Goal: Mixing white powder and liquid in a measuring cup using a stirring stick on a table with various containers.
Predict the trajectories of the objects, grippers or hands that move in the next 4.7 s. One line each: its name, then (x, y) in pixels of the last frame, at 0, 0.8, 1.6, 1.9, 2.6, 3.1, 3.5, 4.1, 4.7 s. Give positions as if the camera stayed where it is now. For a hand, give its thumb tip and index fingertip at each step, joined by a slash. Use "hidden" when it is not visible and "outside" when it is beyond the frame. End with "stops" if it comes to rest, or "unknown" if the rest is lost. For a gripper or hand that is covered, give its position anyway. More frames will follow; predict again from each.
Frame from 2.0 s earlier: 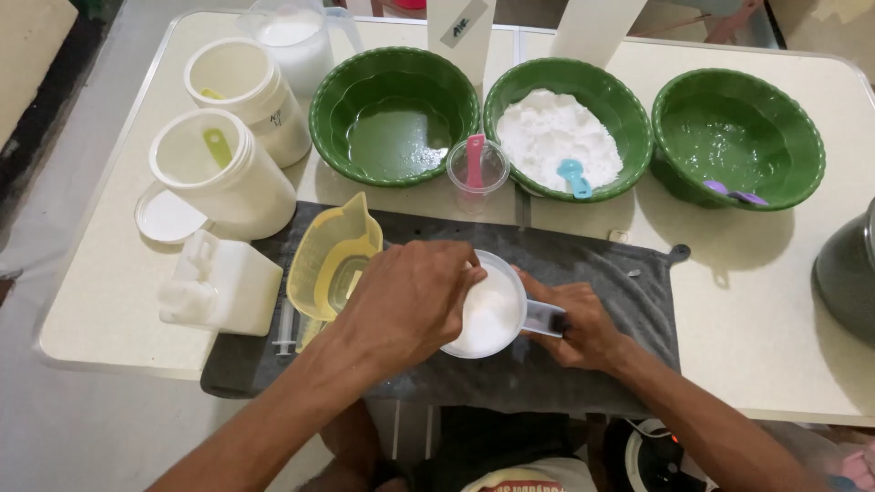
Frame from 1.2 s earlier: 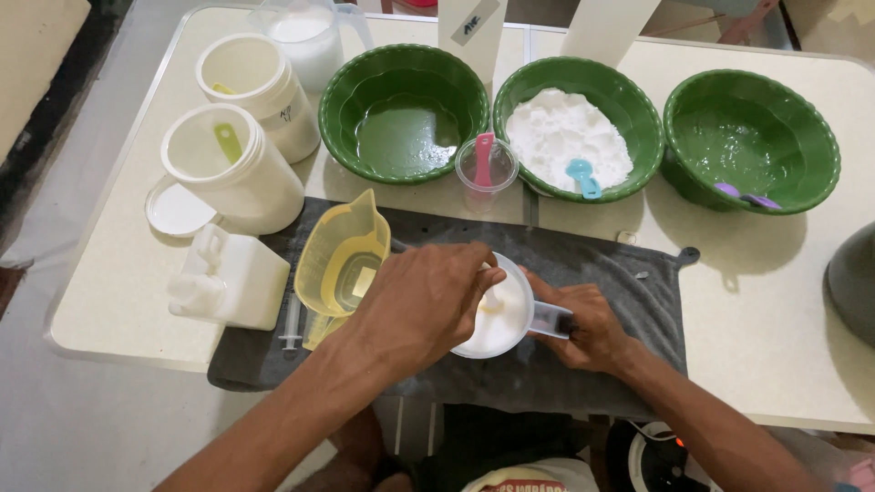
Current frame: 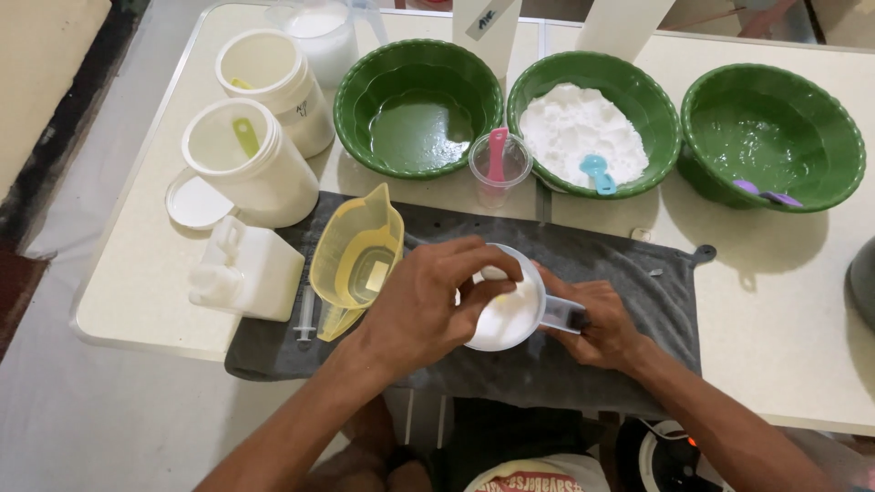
white plastic stirring spoon: (492, 279) (493, 273) (489, 263) (481, 272) (496, 275) (497, 276) (474, 266) (485, 278) (495, 277)
left hand: (502, 281)/(512, 279) (506, 269)/(517, 263) (496, 263)/(512, 256) (491, 276)/(505, 268) (505, 278)/(521, 266) (499, 279)/(520, 269) (476, 267)/(489, 256) (494, 288)/(495, 282) (513, 284)/(509, 283)

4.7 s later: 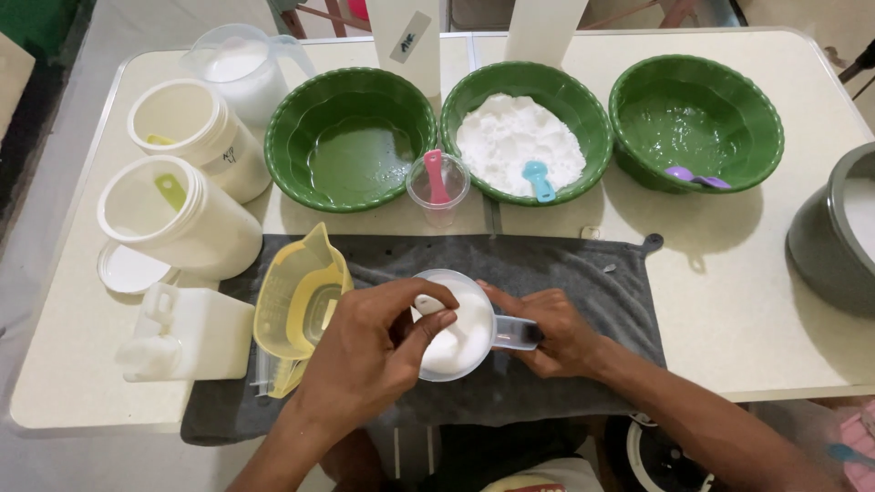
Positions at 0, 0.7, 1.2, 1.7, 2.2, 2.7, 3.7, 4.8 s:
clear measuring cup with handle: (446, 325) (445, 326) (444, 327) (444, 327) (444, 327) (444, 325) (445, 326) (462, 315)
left hand: (453, 316)/(451, 315) (428, 311)/(430, 304) (429, 301)/(432, 297) (439, 301)/(455, 288) (452, 311)/(455, 306) (450, 312)/(454, 303) (436, 312)/(451, 302) (434, 311)/(439, 298)
right hand: (498, 341)/(484, 287) (494, 338)/(482, 287) (500, 339)/(484, 287) (498, 341)/(483, 289) (494, 341)/(483, 286) (496, 341)/(482, 286) (496, 340)/(483, 286) (520, 311)/(547, 247)

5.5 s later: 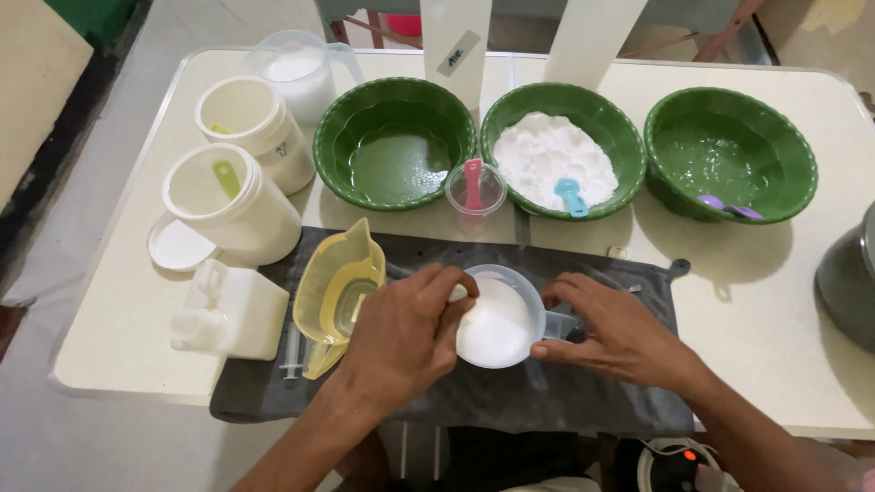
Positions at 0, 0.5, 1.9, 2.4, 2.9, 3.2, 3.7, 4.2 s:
white plastic stirring spoon: (459, 298) (462, 296) (482, 304) (476, 300) (472, 301) (483, 303) stops
left hand: (464, 305)/(467, 295) (468, 307)/(471, 291) (488, 311)/(505, 305) (484, 305)/(499, 297) (479, 305)/(497, 297) (489, 304)/(506, 296) (486, 306)/(504, 299) (484, 309)/(501, 302)
right hand: (531, 351)/(539, 308) (538, 354)/(523, 314) (522, 339)/(544, 348) (518, 339)/(539, 347) stops

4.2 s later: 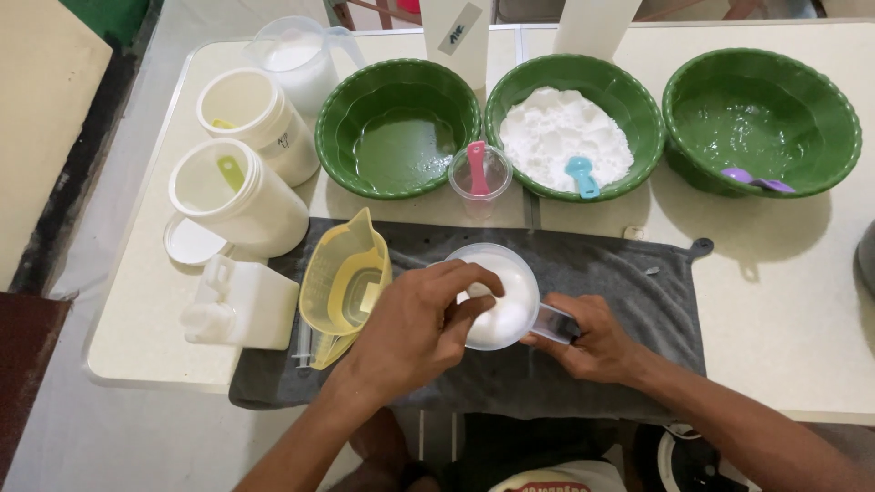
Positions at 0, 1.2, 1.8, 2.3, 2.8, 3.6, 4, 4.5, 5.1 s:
white plastic stirring spoon: (480, 294) (466, 269) (465, 277) (460, 274) (460, 271) (460, 275) (477, 287) (481, 295) (468, 280)
left hand: (485, 299)/(502, 291) (460, 271)/(471, 266) (459, 289)/(474, 279) (456, 273)/(473, 264) (458, 271)/(475, 265) (461, 275)/(478, 266) (482, 286)/(498, 275) (490, 296)/(503, 286) (470, 275)/(486, 263)

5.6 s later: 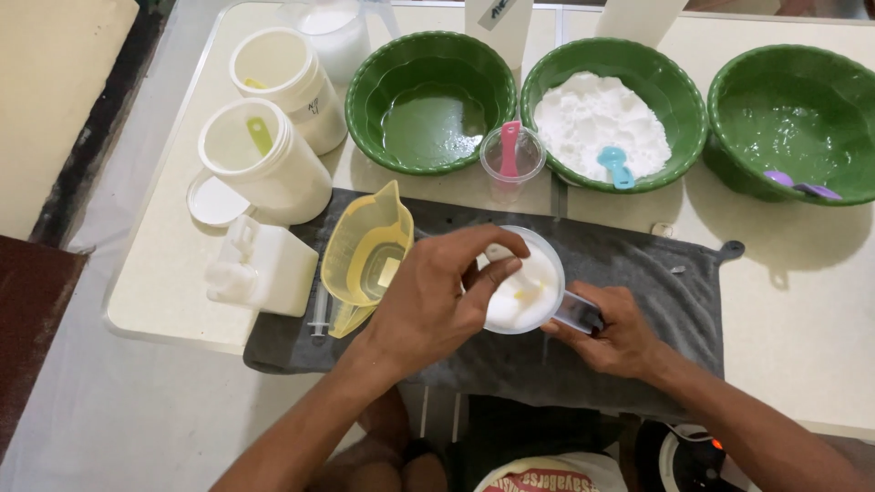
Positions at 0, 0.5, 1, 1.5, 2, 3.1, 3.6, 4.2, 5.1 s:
white plastic stirring spoon: (507, 267) (509, 267) (501, 268) (489, 263) (485, 263) (494, 271) (490, 267) (496, 266) (478, 259)
left hand: (515, 259)/(529, 250) (516, 265)/(527, 257) (506, 269)/(521, 259) (497, 266)/(505, 259) (490, 268)/(498, 260) (503, 273)/(507, 274) (496, 269)/(506, 262) (500, 259)/(515, 249) (485, 258)/(493, 251)

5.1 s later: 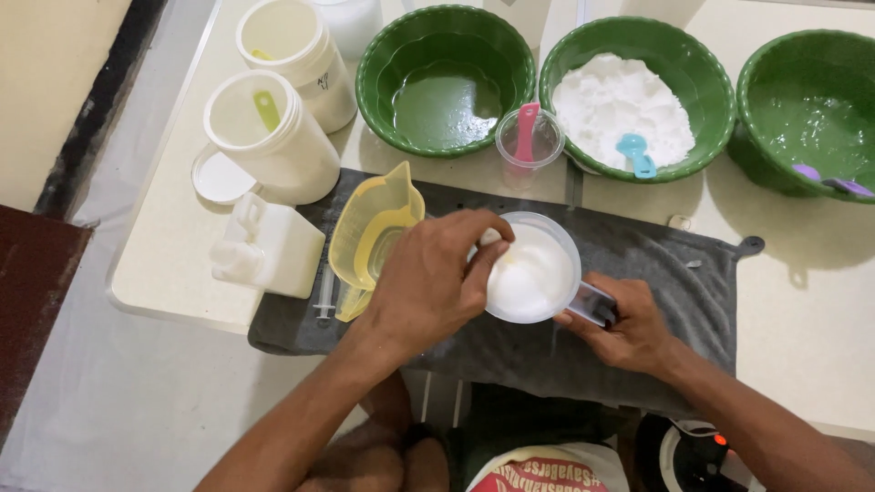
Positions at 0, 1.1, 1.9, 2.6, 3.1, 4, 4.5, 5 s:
white plastic stirring spoon: (494, 243) (509, 253) (515, 254) (497, 258) (491, 245) (516, 255) (514, 258) (500, 251)
left hand: (501, 243)/(509, 236) (511, 249)/(529, 246) (506, 244)/(525, 240) (502, 259)/(516, 251) (494, 247)/(505, 238) (512, 247)/(532, 241) (513, 249)/(533, 243) (508, 257)/(519, 250)

